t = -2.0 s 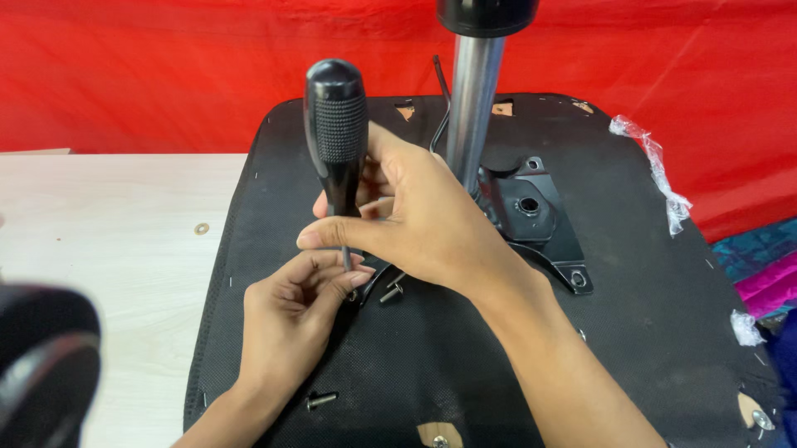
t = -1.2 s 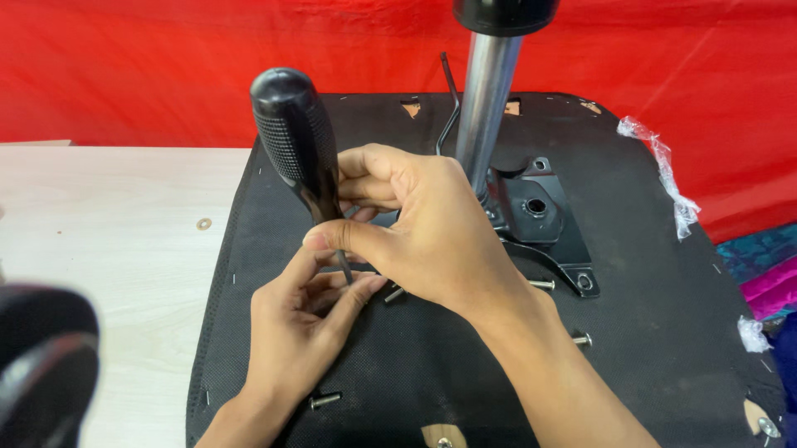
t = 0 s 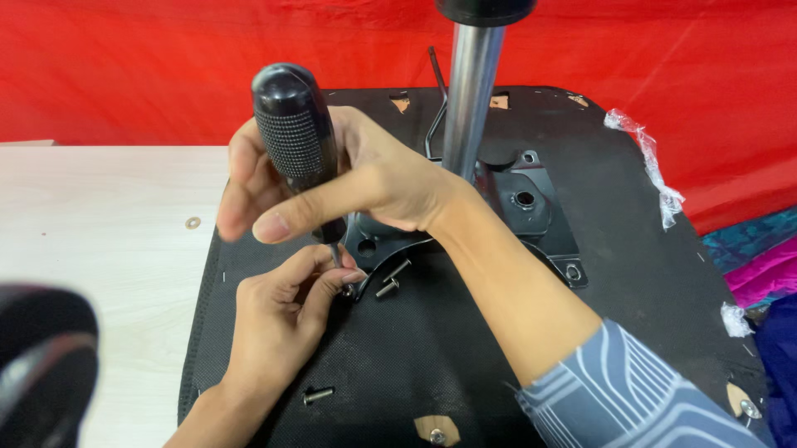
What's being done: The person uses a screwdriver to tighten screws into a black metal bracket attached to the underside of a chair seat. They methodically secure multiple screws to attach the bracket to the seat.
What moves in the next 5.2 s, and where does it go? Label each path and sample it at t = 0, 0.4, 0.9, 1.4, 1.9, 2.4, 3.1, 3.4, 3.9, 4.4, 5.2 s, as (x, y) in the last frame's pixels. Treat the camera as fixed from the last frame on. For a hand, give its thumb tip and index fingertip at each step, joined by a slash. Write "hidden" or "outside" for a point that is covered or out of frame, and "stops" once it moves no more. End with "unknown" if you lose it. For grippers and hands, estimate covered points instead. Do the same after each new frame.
black-handled screwdriver: (314, 187) (305, 188) (359, 179) (342, 190) (302, 174) (295, 204) (320, 179) (327, 188) (315, 187) (349, 176) (339, 189)
left hand: (345, 274)/(345, 270) (339, 279)/(344, 264) (341, 283)/(346, 254) (341, 286)/(352, 280) (335, 283)/(341, 259) (342, 287)/(347, 285) (355, 284)/(357, 254) (381, 279)/(372, 236) (376, 242)/(381, 241) (379, 239)/(372, 232) (374, 252)/(388, 229)
right hand: (265, 232)/(230, 180) (247, 215)/(273, 178) (295, 168)/(323, 168) (279, 186)/(261, 169) (226, 150)/(259, 158) (250, 250)/(224, 238) (228, 131)/(277, 185) (232, 155)/(281, 206) (270, 207)/(330, 205) (271, 106)/(324, 171) (257, 186)/(275, 175)

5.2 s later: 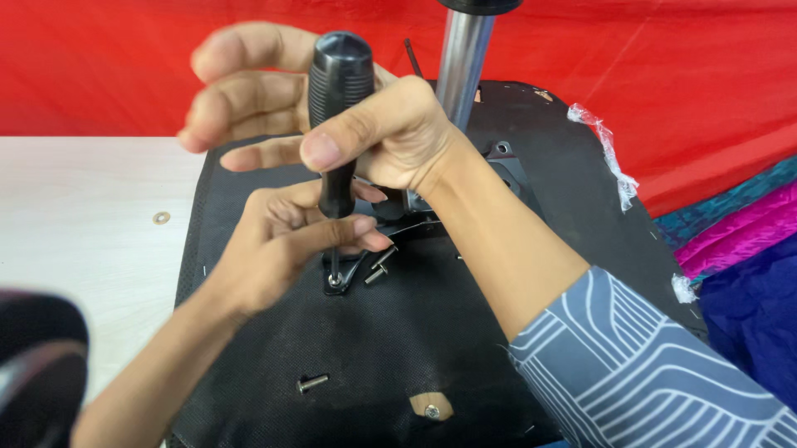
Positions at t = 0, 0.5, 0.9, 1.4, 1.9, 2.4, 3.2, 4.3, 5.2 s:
black-handled screwdriver: (337, 159) (290, 147) (312, 138) (320, 162) (344, 148) (309, 158) (320, 157) (310, 182) (333, 163)
left hand: (365, 223)/(377, 203) (339, 243)/(339, 240) (329, 243)/(347, 230) (334, 254)/(355, 246) (334, 247)/(349, 245) (331, 251)/(342, 250) (324, 261)/(339, 244) (321, 263)/(337, 261) (335, 265)/(340, 221)
right hand: (274, 146)/(285, 139) (188, 126)/(246, 127) (211, 104)/(259, 111) (279, 177)/(337, 169) (276, 132)/(327, 173) (277, 161)/(323, 158) (243, 118)/(276, 188) (239, 205)/(292, 206) (253, 125)/(304, 182)

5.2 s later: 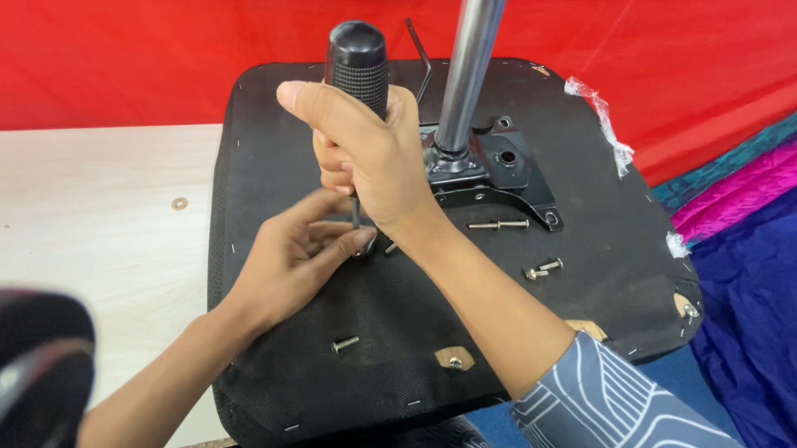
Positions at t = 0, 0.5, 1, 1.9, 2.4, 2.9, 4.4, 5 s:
black-handled screwdriver: (357, 131) (365, 124) (365, 143) (316, 128) (304, 154) (336, 111) (360, 88) (343, 122)
left hand: (358, 232)/(361, 190) (408, 43)/outside (345, 67)/(381, 46) (378, 32)/(372, 31) (309, 118)/(303, 103) (396, 24)/(362, 20) (481, 12)/outside (409, 61)/(320, 3)
right hand: (291, 92)/(338, 146) (318, 116)/(318, 80) (350, 208)/(346, 195) (255, 159)/(293, 165) (285, 235)/(309, 222) (287, 132)/(321, 160) (315, 151)/(331, 179) (291, 166)/(342, 160)

